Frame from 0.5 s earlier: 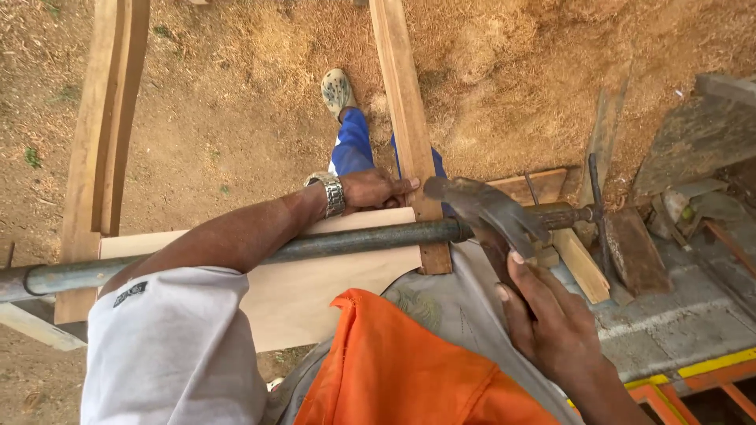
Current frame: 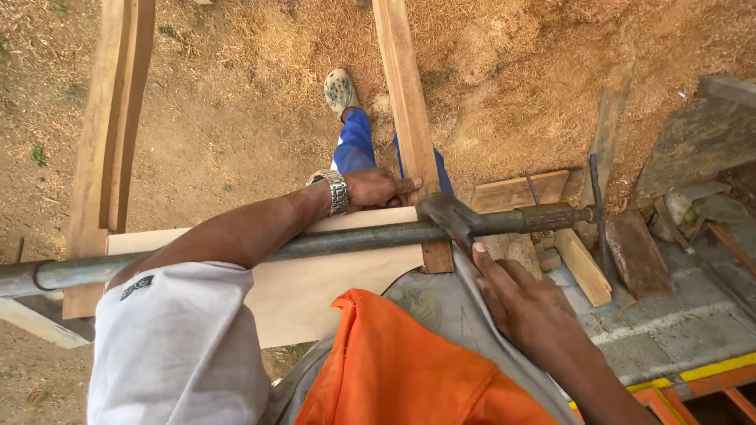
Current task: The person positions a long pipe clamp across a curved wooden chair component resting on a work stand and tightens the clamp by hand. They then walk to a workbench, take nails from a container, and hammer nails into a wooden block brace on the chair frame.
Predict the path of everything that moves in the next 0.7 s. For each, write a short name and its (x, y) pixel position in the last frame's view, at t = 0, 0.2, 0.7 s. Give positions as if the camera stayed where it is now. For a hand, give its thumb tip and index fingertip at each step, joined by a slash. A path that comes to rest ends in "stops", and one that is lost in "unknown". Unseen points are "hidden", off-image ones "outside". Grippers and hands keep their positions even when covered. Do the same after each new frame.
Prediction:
claw hammer with wooden handle: (462, 233) (474, 226) (680, 293)
left hand: (422, 182)/(402, 216) (421, 183)/(401, 215) (426, 130)/(418, 149)
right hand: (491, 291)/(490, 249) (495, 284)/(496, 237) (593, 289)/(636, 283)

